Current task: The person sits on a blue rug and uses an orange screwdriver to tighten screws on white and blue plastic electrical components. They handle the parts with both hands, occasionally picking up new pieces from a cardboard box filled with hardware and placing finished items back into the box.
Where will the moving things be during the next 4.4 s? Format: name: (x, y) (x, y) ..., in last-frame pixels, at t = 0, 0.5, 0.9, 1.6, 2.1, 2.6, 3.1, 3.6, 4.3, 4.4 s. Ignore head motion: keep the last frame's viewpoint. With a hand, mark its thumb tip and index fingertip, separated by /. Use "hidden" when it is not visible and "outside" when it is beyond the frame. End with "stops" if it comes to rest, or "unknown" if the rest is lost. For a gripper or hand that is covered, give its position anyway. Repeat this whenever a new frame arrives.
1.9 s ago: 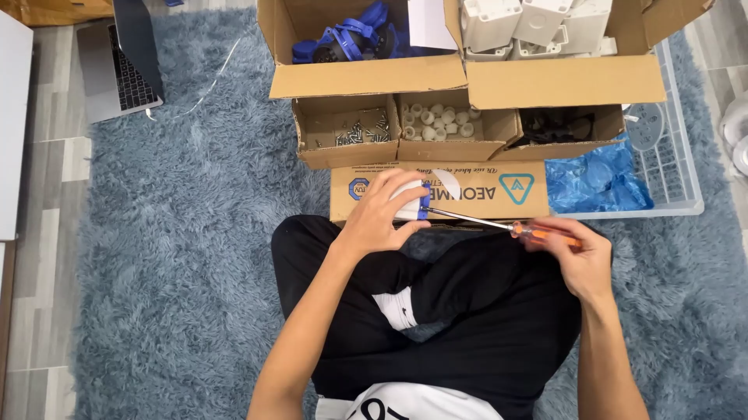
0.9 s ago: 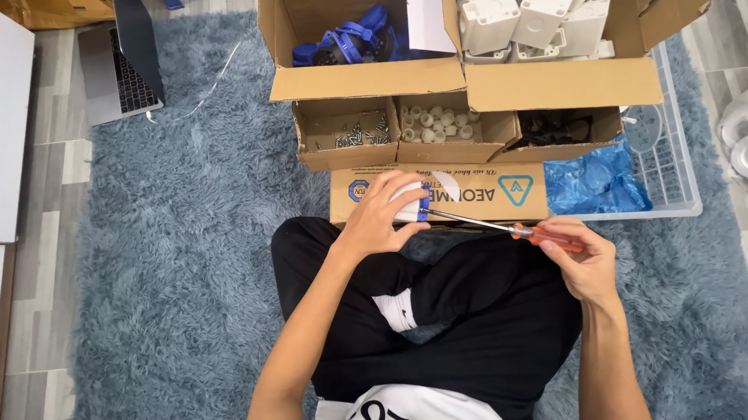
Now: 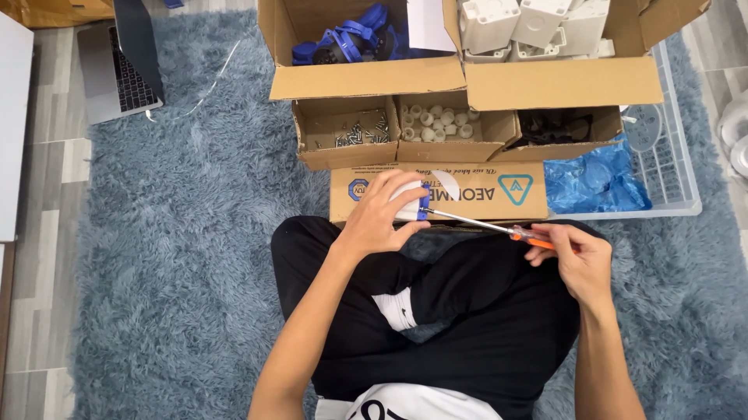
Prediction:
orange-handled screwdriver: (514, 232) (515, 230) (515, 231) (517, 230) (524, 228) (539, 224) (534, 226) (537, 225) (522, 226) (521, 225)
left hand: (430, 223)/(425, 194) (431, 223)/(433, 193) (430, 221)/(433, 192) (418, 210)/(431, 192) (427, 205)/(433, 197) (361, 132)/(361, 129) (433, 209)/(421, 173) (438, 215)/(430, 180) (435, 211)/(429, 197) (434, 209)/(432, 195)
right hand: (553, 224)/(533, 228) (539, 244)/(540, 226) (539, 245)/(544, 229) (540, 245)/(546, 233) (547, 250)/(555, 240) (569, 244)/(575, 228) (579, 236)/(582, 220) (583, 235)/(585, 229) (566, 233)/(566, 224) (567, 233)/(567, 224)

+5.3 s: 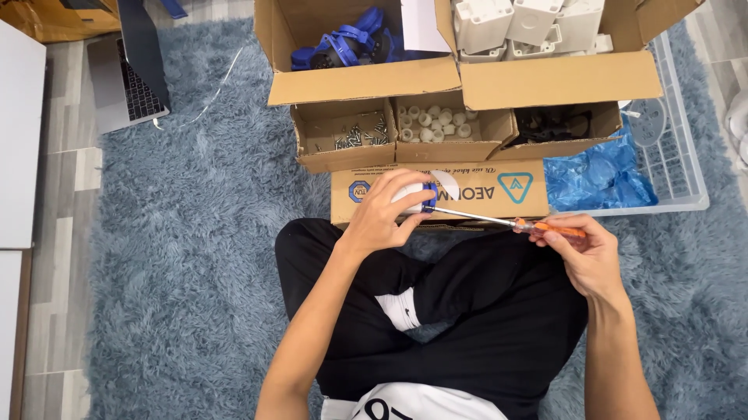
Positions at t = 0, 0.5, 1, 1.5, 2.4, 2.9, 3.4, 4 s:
right hand: (549, 237)/(551, 227) (549, 224)/(540, 223) (553, 215)/(534, 220) (540, 239)/(548, 216) (547, 227)/(544, 220) stops

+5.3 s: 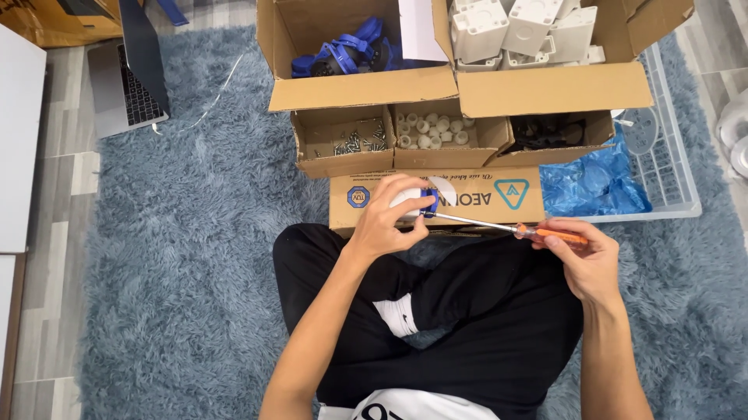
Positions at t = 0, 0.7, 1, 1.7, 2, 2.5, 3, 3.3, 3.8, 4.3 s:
orange-handled screwdriver: (517, 230) (521, 233) (524, 231) (533, 219) (534, 223) (531, 226) (529, 227) (521, 230) stops
left hand: (418, 213)/(432, 201) (424, 210)/(433, 200) (428, 209)/(432, 206) (349, 138)/(343, 145) (415, 199)/(405, 180) (426, 218)/(415, 183) (427, 221)/(415, 200) (423, 218)/(421, 205) (420, 219)/(423, 204) (425, 219)/(429, 205)
right hand: (548, 238)/(549, 225) (555, 242)/(550, 233) (560, 246)/(556, 232) (576, 239)/(571, 225) (580, 240)/(575, 230) (581, 236)/(575, 229) (578, 236)/(572, 230) (570, 236)/(562, 230) (564, 232)/(555, 226) (558, 222)/(541, 231)

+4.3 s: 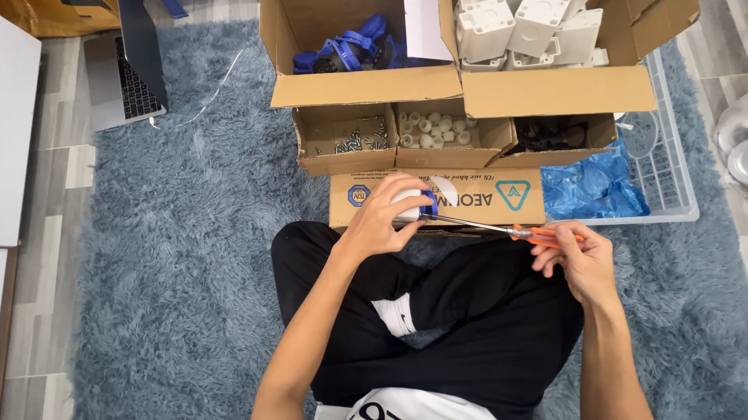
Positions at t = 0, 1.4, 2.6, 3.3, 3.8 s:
right hand: (559, 224)/(541, 232) (542, 245)/(542, 228) (542, 246)/(545, 236) (543, 241)/(545, 227) (548, 227)/(537, 224)

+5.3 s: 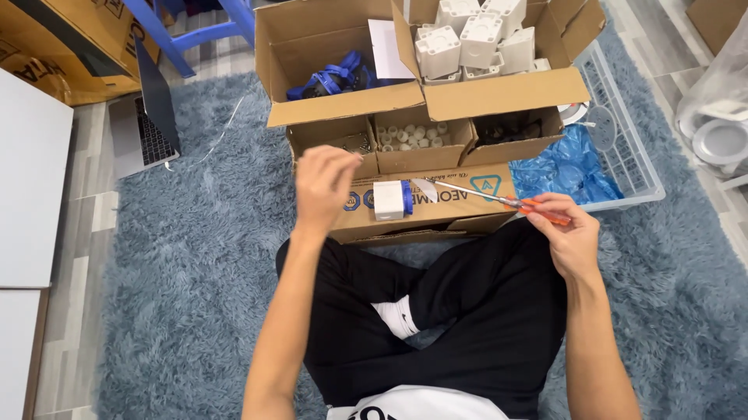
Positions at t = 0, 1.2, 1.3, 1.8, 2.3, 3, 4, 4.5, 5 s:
orange-handled screwdriver: (512, 203) (474, 179) (473, 179) (463, 175) (461, 172) (461, 172) (462, 180) (488, 191) (457, 250)
white plastic socket housing: (388, 199) (398, 196) (395, 196) (392, 193) (400, 190) stops
blue and black socket insert: (407, 197) (409, 193) (404, 193) (397, 191) (408, 229) (367, 240) (366, 247) (367, 242) (372, 236)
left hand: (355, 159)/(361, 160) (415, 215)/(416, 174) (412, 213)/(414, 175) (412, 217)/(407, 182) (421, 254)/(407, 223) (383, 259)/(356, 235) (349, 252)/(370, 236) (351, 243)/(371, 229) (361, 228)/(381, 222)
right hand: (528, 215)/(538, 207) (484, 191)/(487, 178) (485, 191)/(489, 176) (459, 204)/(464, 188) (422, 217)/(414, 208) (495, 195)/(494, 192) (445, 186)/(446, 173) (490, 195)/(474, 181) (454, 257)/(431, 244)

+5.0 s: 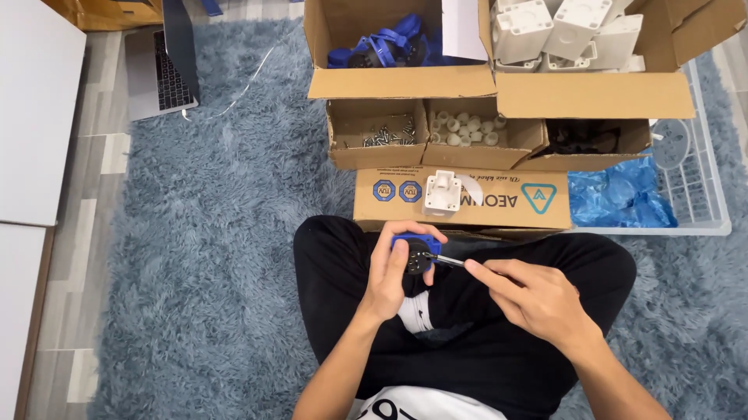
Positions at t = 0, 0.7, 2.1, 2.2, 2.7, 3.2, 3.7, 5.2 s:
orange-handled screwdriver: (503, 276) (497, 282) (489, 281) (488, 281) (489, 279) (485, 279) (487, 281) (470, 295)
blue and black socket insert: (416, 253) (413, 261) (397, 254) (397, 255) (406, 257) (400, 248) (404, 252) (410, 256)
left hand: (404, 243)/(425, 236) (408, 244)/(423, 248) (384, 235)/(406, 237) (386, 235)/(407, 238) (396, 232)/(415, 243) (381, 230)/(405, 233) (394, 230)/(410, 238) (424, 275)/(417, 235)
right hand: (494, 280)/(473, 264) (497, 279)/(461, 268) (475, 276)/(446, 267) (475, 276)/(445, 267) (475, 273)/(446, 266) (471, 273)/(441, 265) (467, 277)/(442, 269) (458, 288)/(447, 273)

